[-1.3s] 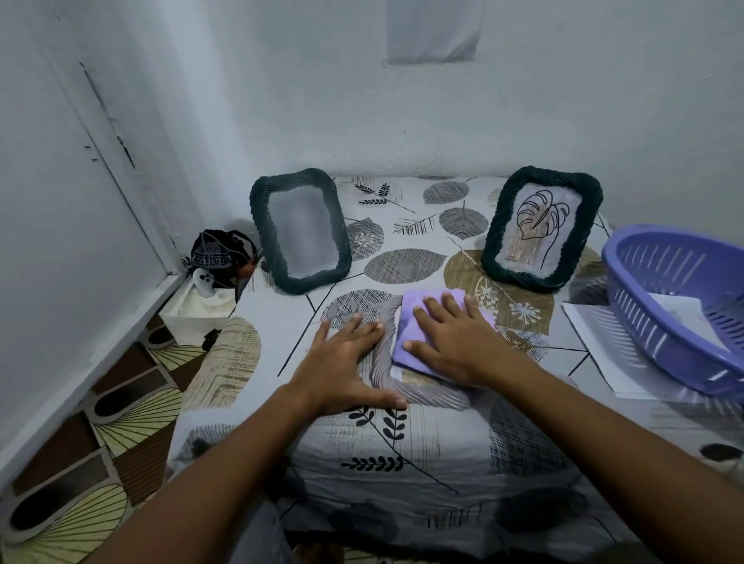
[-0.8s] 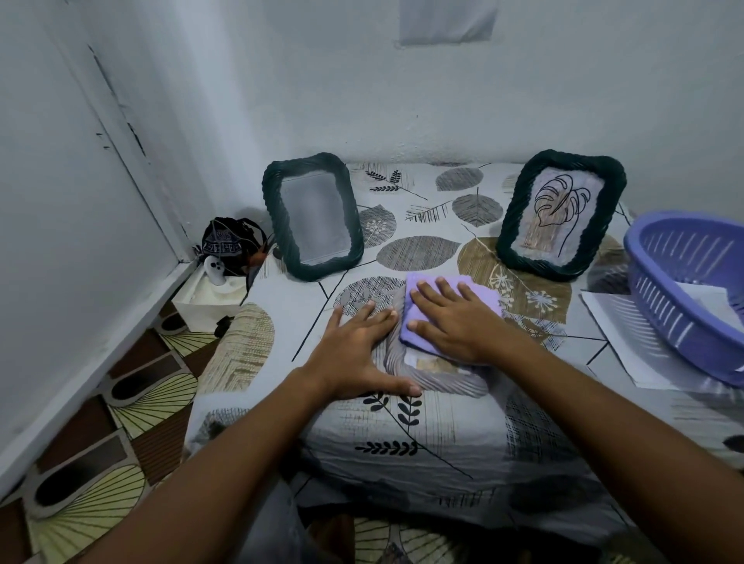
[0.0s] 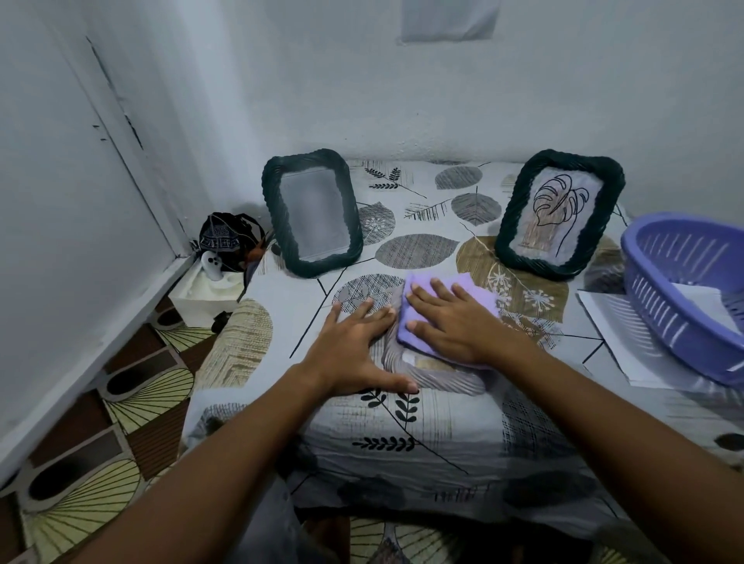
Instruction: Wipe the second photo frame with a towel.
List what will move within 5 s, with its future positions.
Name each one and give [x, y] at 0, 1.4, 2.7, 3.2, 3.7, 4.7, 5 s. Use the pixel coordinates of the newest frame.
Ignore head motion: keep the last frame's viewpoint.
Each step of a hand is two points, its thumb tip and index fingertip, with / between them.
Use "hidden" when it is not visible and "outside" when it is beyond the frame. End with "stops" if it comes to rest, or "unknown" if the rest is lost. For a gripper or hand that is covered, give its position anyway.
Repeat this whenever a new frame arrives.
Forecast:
purple towel: [445, 316] [454, 338] [466, 372] [478, 378] [469, 379] [492, 383] [463, 379]
left hand: [417, 386]/[396, 306] [416, 387]/[396, 305] [404, 395]/[396, 306] [406, 384]/[396, 307] stops
right hand: [408, 323]/[406, 288] [414, 345]/[404, 313] [427, 387]/[405, 347] [439, 383]/[417, 354] [425, 385]/[408, 348] [447, 374]/[429, 363] [413, 370]/[398, 357]

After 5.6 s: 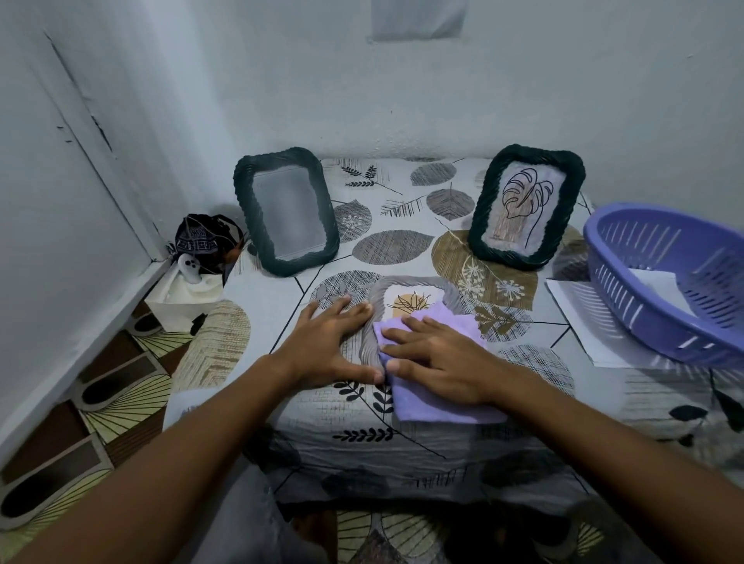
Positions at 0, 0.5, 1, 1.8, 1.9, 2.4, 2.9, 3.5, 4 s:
purple towel: [435, 367] [491, 375] [490, 377] [481, 363] [473, 360] [437, 329] [426, 324] [439, 331] [440, 354]
right hand: [389, 364]/[374, 346] [442, 361]/[430, 356] [446, 358]/[436, 350] [443, 344]/[427, 326] [441, 340]/[424, 319] [401, 310]/[406, 290] [388, 303]/[384, 289] [412, 304]/[420, 300] [409, 330]/[424, 320]

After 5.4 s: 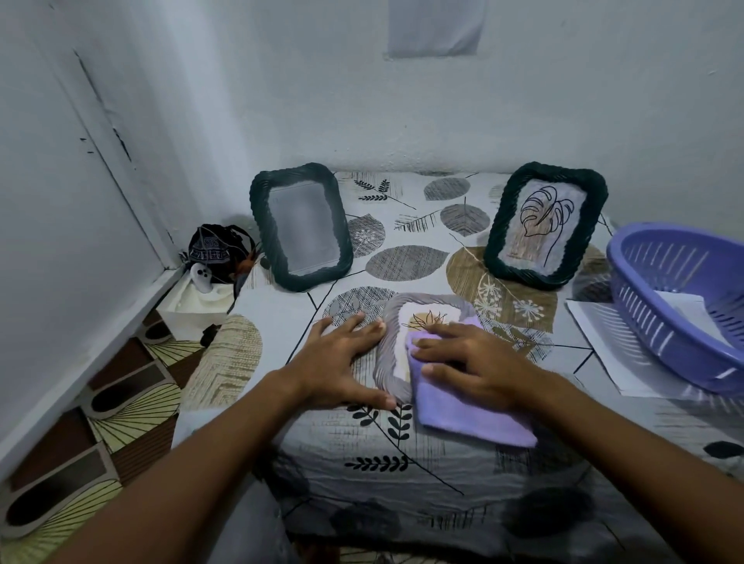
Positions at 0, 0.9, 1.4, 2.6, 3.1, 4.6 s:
purple towel: [465, 386] [453, 396] [448, 399] [452, 411] [469, 413] [479, 416]
right hand: [422, 361]/[408, 352] [410, 385]/[392, 361] [408, 391]/[390, 356] [410, 397]/[390, 365] [419, 394]/[405, 379] [445, 391]/[422, 362]

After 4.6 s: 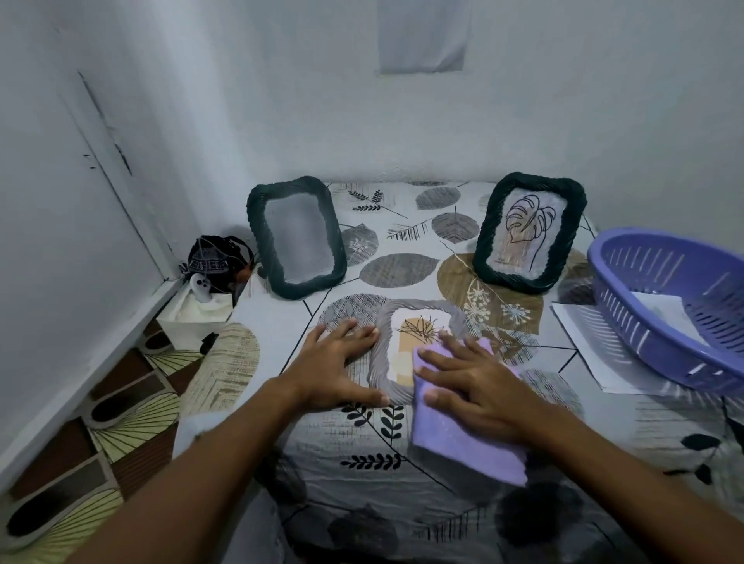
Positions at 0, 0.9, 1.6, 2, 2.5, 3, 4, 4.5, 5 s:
purple towel: [464, 410] [463, 402] [495, 409] [490, 412] [456, 363] [447, 376] [460, 419] [423, 351] [437, 399]
right hand: [431, 386]/[411, 361] [425, 375]/[411, 356] [456, 375]/[440, 369] [450, 382]/[432, 374] [434, 336]/[430, 317] [430, 338]/[429, 323] [442, 381]/[433, 352] [399, 328]/[408, 303] [411, 377]/[391, 361]

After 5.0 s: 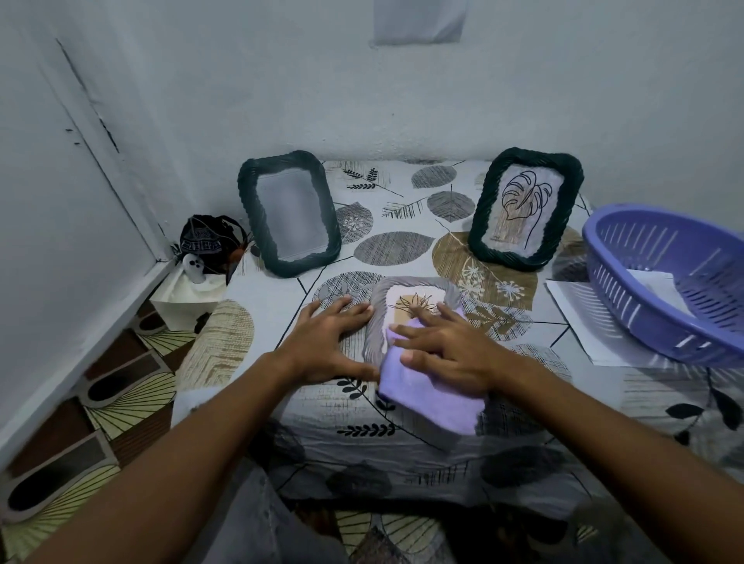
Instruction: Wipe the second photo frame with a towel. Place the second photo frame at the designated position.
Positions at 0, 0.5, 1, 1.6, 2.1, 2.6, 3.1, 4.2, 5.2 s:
purple towel: [431, 372] [482, 375] [466, 362] [478, 355] [469, 327] [445, 331] [426, 302] [432, 333] [260, 324]
left hand: [382, 376]/[373, 303] [384, 375]/[373, 304] [382, 375]/[373, 303] [384, 376]/[374, 302] [384, 377]/[374, 303] [384, 375]/[375, 303] [384, 376]/[376, 303] [384, 379]/[373, 304] [208, 275]/[237, 300]
right hand: [406, 350]/[386, 337] [450, 341]/[436, 328] [437, 337]/[417, 312] [447, 394]/[436, 329] [414, 345]/[428, 316] [432, 344]/[422, 341] [402, 312]/[396, 299] [444, 359]/[436, 356] [310, 282]/[294, 296]

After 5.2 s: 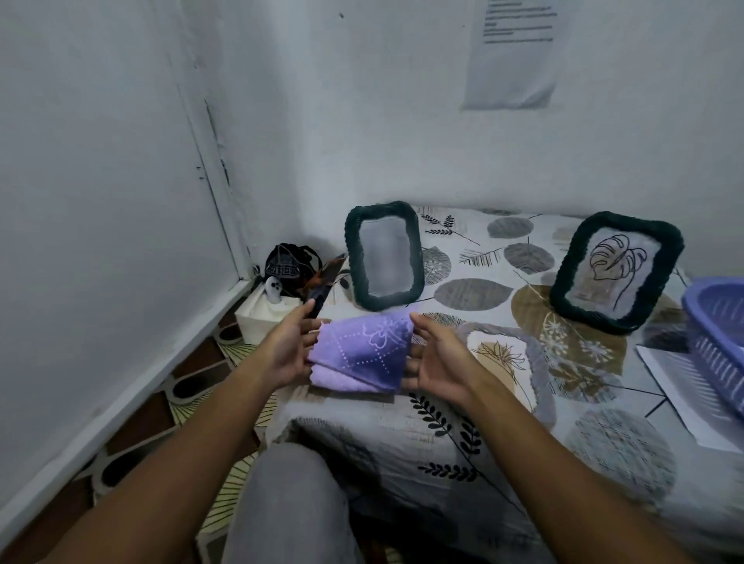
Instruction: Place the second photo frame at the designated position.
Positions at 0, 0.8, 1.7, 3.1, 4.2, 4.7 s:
grey photo frame with flower print: [502, 372] [502, 372] [503, 359] [510, 243] [499, 250] [501, 249]
left hand: [318, 303]/[337, 327] [368, 289]/[366, 304] [447, 356]/[447, 328] [470, 215]/[485, 233] [467, 219]/[476, 235] [461, 218]/[465, 238]
right hand: [406, 320]/[389, 330] [470, 318]/[467, 333] [549, 367]/[547, 355] [538, 256]/[535, 241] [524, 261]/[526, 247] [528, 260]/[537, 245]

